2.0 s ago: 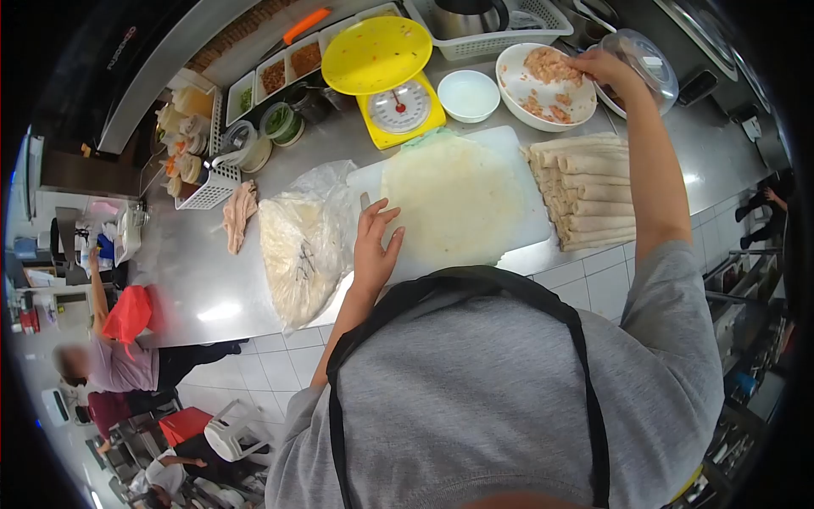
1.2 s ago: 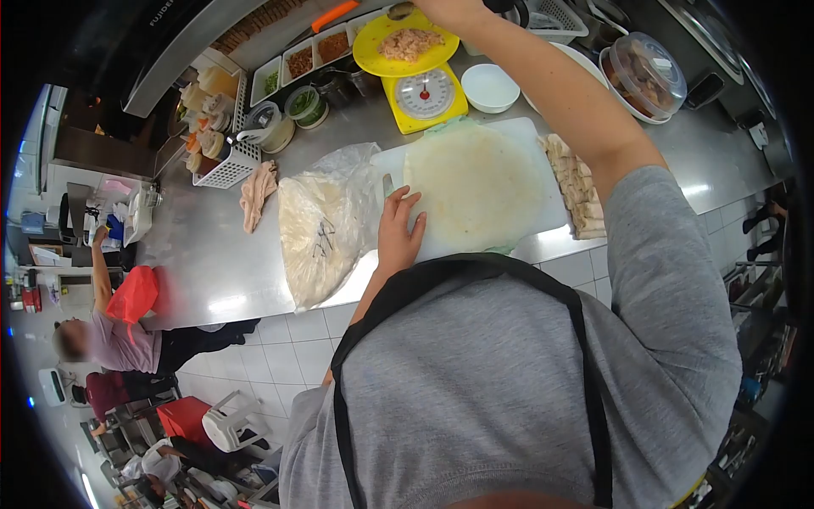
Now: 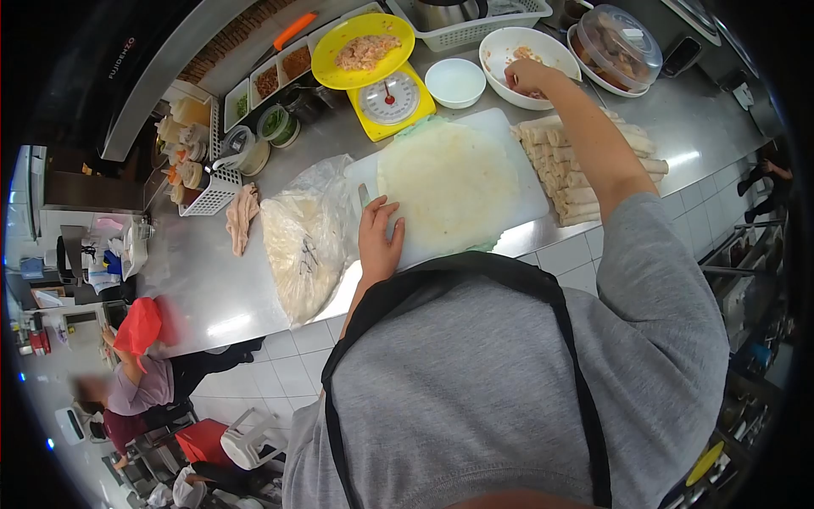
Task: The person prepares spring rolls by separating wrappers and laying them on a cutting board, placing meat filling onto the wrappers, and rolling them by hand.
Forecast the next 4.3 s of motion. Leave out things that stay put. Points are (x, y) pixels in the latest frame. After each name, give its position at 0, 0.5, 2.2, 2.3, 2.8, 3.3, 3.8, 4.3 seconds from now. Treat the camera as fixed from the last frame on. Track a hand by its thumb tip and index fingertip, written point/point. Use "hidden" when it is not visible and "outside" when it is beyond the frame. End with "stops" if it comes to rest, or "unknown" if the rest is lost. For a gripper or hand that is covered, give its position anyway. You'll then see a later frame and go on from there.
portion of minced meat filling: (366, 52) (366, 52) (366, 52) (366, 52) (366, 52) (366, 52) (366, 52) (353, 62)
small pinch of meat filling: hidden hidden (511, 78) (512, 82) (424, 29) (359, 24) hidden hidden
right hand: (517, 91)/(513, 85) (494, 54)/(493, 58) (505, 98)/(498, 84) (507, 97)/(503, 85) (430, 41)/(427, 32) (363, 37)/(361, 28) (383, 40)/(378, 29) (357, 64)/(336, 56)

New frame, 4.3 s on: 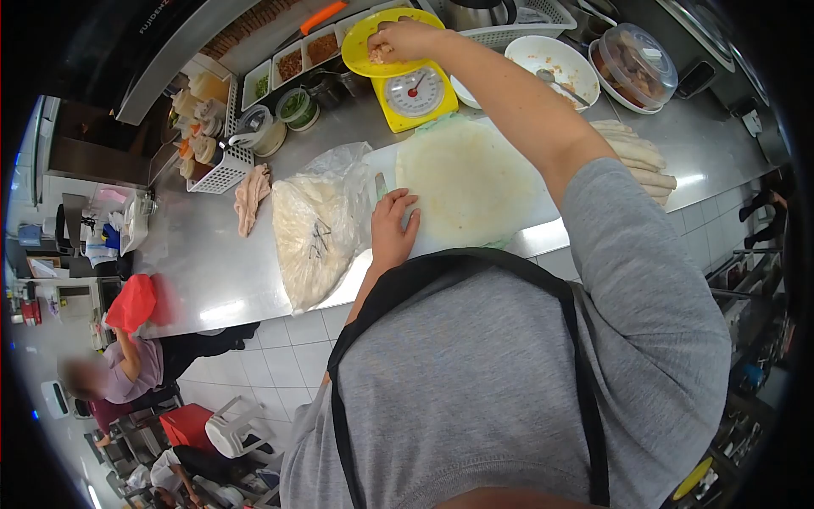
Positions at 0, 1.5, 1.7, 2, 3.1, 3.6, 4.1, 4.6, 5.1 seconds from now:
portion of minced meat filling: (383, 52) (468, 190) (468, 190) (464, 183) (468, 193) stops
left hand: (416, 209)/(414, 196) (461, 191)/(461, 178) (457, 191)/(459, 175) (465, 197)/(454, 156) (466, 189)/(464, 179) (463, 192)/(461, 183) (462, 192)/(458, 181) (463, 199)/(458, 176) (467, 200)/(465, 164)
right hand: (387, 55)/(367, 44) (475, 184)/(472, 178) (475, 185)/(472, 176) (478, 193)/(468, 158) (481, 188)/(477, 181) (481, 188)/(478, 180) (474, 186)/(474, 181) (478, 192)/(473, 174) (483, 194)/(474, 175)

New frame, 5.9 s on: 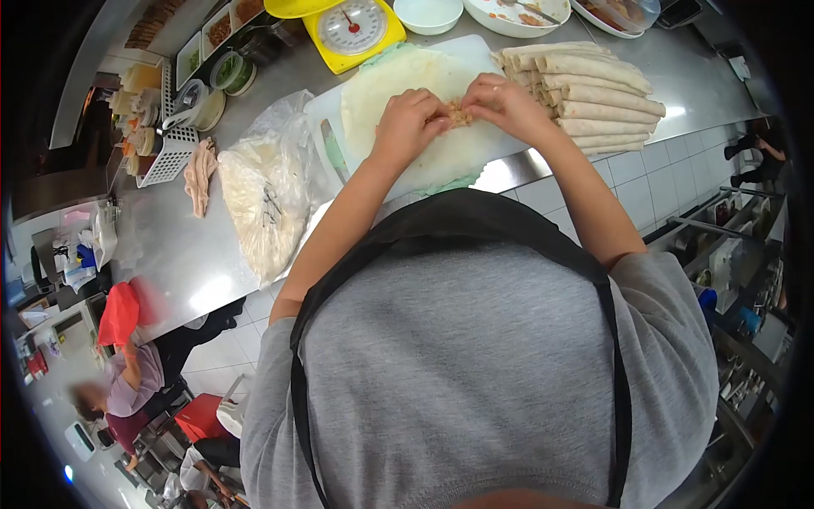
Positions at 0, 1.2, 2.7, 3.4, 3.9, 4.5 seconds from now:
portion of minced meat filling: (452, 116) (449, 115) (462, 113) (458, 114) (443, 119) (419, 125)
left hand: (448, 119)/(443, 112) (451, 120)/(442, 68) (462, 117)/(461, 97) (472, 124)/(464, 74) (446, 131)/(437, 81) (415, 136)/(406, 89)
right hand: (471, 108)/(467, 102) (465, 110)/(460, 99) (488, 106)/(486, 100) (482, 112)/(472, 96) (457, 123)/(451, 102) (431, 131)/(425, 114)

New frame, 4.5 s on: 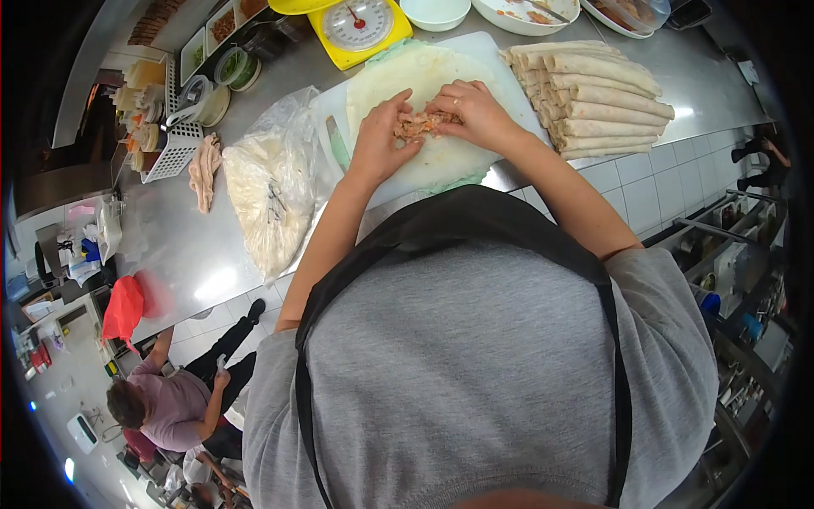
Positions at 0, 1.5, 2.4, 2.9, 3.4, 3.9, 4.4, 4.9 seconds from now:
portion of minced meat filling: (425, 123) (416, 134) (406, 134) (405, 134) (403, 136) (413, 135) (415, 129) (418, 129)
left hand: (421, 134)/(413, 87) (405, 145)/(399, 134) (382, 148)/(383, 123) (375, 149)/(380, 120) (384, 152)/(372, 109) (397, 146)/(396, 134) (416, 139)/(407, 102) (399, 148)/(392, 105)
right hand: (437, 129)/(432, 111) (413, 137)/(413, 131) (408, 143)/(401, 124) (404, 136)/(404, 125) (402, 145)/(396, 123) (417, 137)/(413, 124) (425, 134)/(418, 118) (425, 133)/(419, 118)

